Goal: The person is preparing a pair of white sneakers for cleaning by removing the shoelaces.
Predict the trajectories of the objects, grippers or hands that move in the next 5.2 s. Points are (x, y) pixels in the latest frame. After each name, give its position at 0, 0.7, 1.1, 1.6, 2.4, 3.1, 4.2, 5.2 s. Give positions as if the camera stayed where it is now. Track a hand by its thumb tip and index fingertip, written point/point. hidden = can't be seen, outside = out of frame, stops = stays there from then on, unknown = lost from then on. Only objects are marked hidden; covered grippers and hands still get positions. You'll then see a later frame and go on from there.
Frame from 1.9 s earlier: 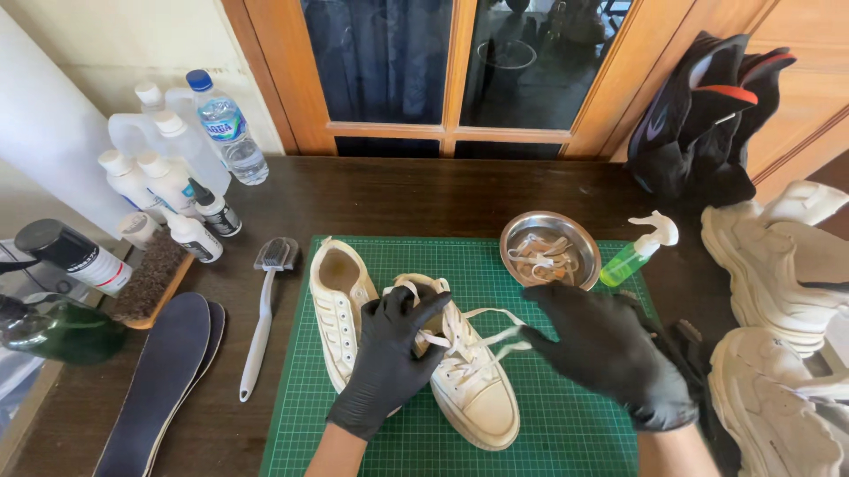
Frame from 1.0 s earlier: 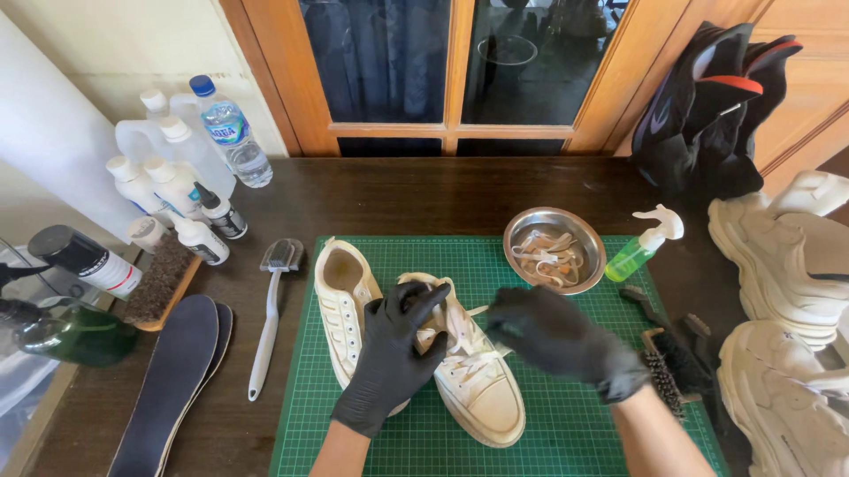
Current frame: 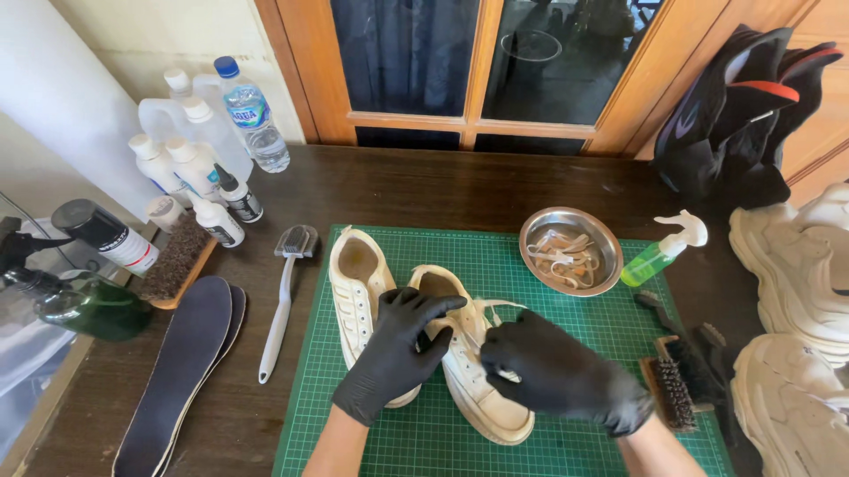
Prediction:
white shoelace: (483, 330) (484, 352) (485, 367) (503, 350) (466, 337) (441, 318) (472, 341) (474, 348)
left hand: (449, 334)/(466, 306) (451, 334)/(466, 308) (449, 331)/(466, 308) (452, 329)/(468, 309) (372, 282)/(375, 257) (416, 295)/(413, 276) (488, 388)/(491, 322) (448, 318)/(444, 302)
right hand: (485, 373)/(493, 376) (447, 370)/(482, 350) (469, 391)/(496, 379) (469, 439)/(476, 437) (493, 342)/(500, 333) (476, 335)/(470, 326) (494, 382)/(500, 370) (507, 356)/(520, 361)

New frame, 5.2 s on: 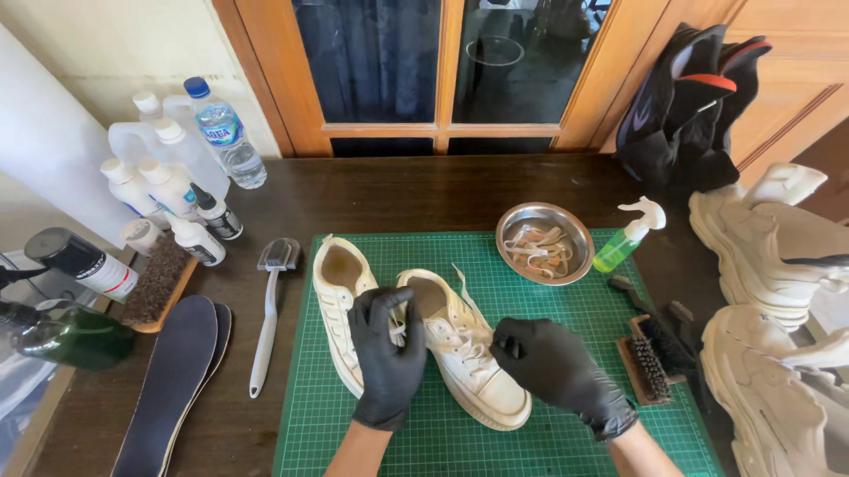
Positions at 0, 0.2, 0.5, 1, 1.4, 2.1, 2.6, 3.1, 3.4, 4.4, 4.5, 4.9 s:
white shoelace: (458, 342) (483, 345) (478, 343) (480, 347) (502, 341) (482, 348) (487, 353) (491, 360) (496, 371) (487, 354) (483, 358) (477, 358)
left hand: (430, 315)/(425, 299) (492, 373)/(482, 329) (491, 377)/(477, 322) (489, 376)/(474, 312) (491, 378)/(475, 315) (488, 386)/(472, 314) (487, 386)/(468, 307) (480, 385)/(469, 307) (482, 386)/(469, 304) stops
right hand: (490, 347)/(503, 351) (508, 346)/(510, 352) (486, 340)/(502, 321) (516, 323)/(521, 331) (551, 311)/(540, 318) (504, 333)/(524, 326) (490, 377)/(486, 378) (471, 402)/(490, 402) (496, 443)/(497, 415) (469, 378)/(484, 364) (466, 370)/(480, 359) (465, 364)/(481, 367)

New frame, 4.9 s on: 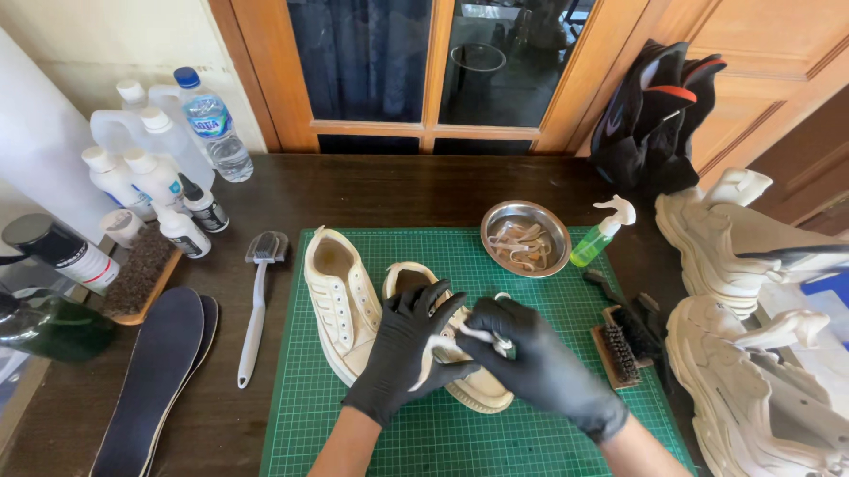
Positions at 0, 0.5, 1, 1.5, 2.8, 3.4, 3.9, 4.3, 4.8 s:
white shoelace: (470, 337) (483, 339) (434, 314) (422, 276) (458, 332) (471, 338) (483, 335) (531, 354) (637, 336)
left hand: (473, 367)/(460, 296) (474, 363)/(459, 297) (479, 338)/(476, 302) (408, 220)/(399, 232) (448, 341)/(469, 317) (463, 340)/(471, 312) (471, 343)/(468, 309) (476, 351)/(470, 311) (474, 350)/(465, 309)
right hand: (457, 342)/(473, 345) (482, 327)/(490, 329) (423, 319)/(432, 316) (487, 350)/(487, 329) (496, 386)/(524, 327) (517, 338)/(515, 323) (505, 363)/(520, 336) (540, 362)/(544, 358) (696, 324)/(697, 355)

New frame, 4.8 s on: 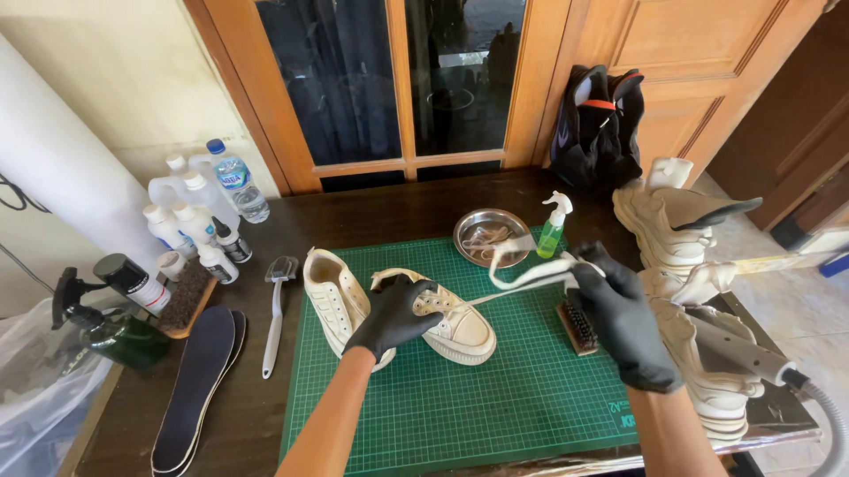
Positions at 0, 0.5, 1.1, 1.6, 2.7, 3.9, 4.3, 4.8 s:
white shoelace: (531, 276) (504, 269) (494, 284) (488, 292) (469, 228) stops
left hand: (437, 318)/(433, 291) (435, 310)/(430, 286) (425, 306)/(434, 281) (422, 283)/(423, 270) (410, 287)/(410, 277) stops
right hand: (571, 261)/(574, 283) (514, 244)/(522, 257) (502, 283)/(501, 289) (503, 283)/(494, 269) (498, 237)/(476, 218) (490, 243)/(484, 240) (486, 232)/(473, 225) (482, 238)/(479, 241)

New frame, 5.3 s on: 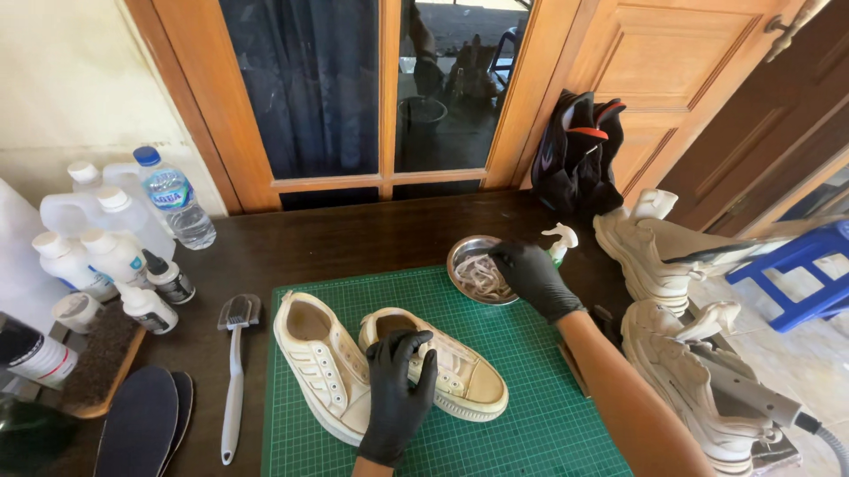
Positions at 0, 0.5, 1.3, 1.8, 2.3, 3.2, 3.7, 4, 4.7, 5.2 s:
green spray bottle: (556, 252) (551, 262) (555, 299) (566, 242) (555, 251) stops
left hand: (432, 355)/(430, 338) (434, 355)/(433, 338) (433, 356)/(432, 339) (435, 355)/(433, 337) (434, 354)/(431, 336) (402, 352)/(398, 320) (402, 352)/(400, 323) (402, 351)/(404, 327) stops
right hand: (497, 257)/(492, 251) (544, 248)/(559, 232) (522, 269)/(530, 274) (558, 222)/(557, 223) (556, 243)/(560, 221) (477, 269)/(466, 260) (478, 290)/(462, 268) (490, 267)/(478, 253) (489, 258)/(475, 244) (485, 259)/(479, 256)

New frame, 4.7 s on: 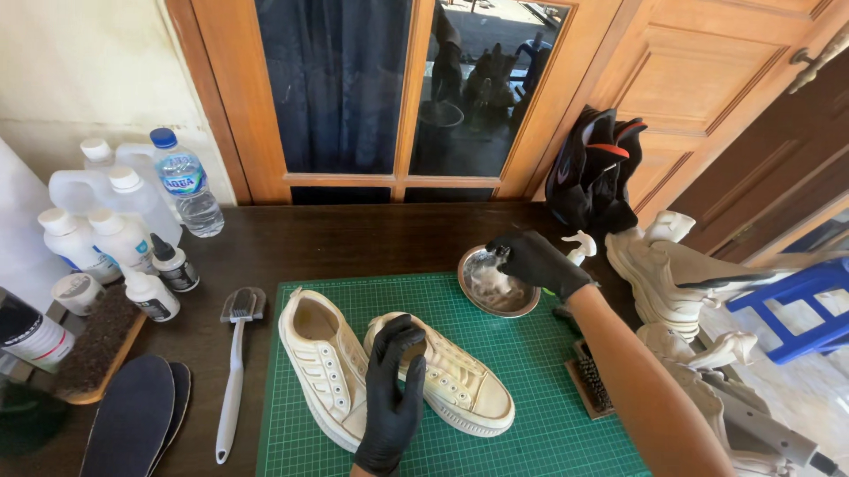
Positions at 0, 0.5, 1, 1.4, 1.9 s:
right hand: (502, 268)/(490, 252) (497, 268)/(492, 265) (495, 280)/(488, 275) (497, 271)/(492, 263) (460, 357)/(455, 315)

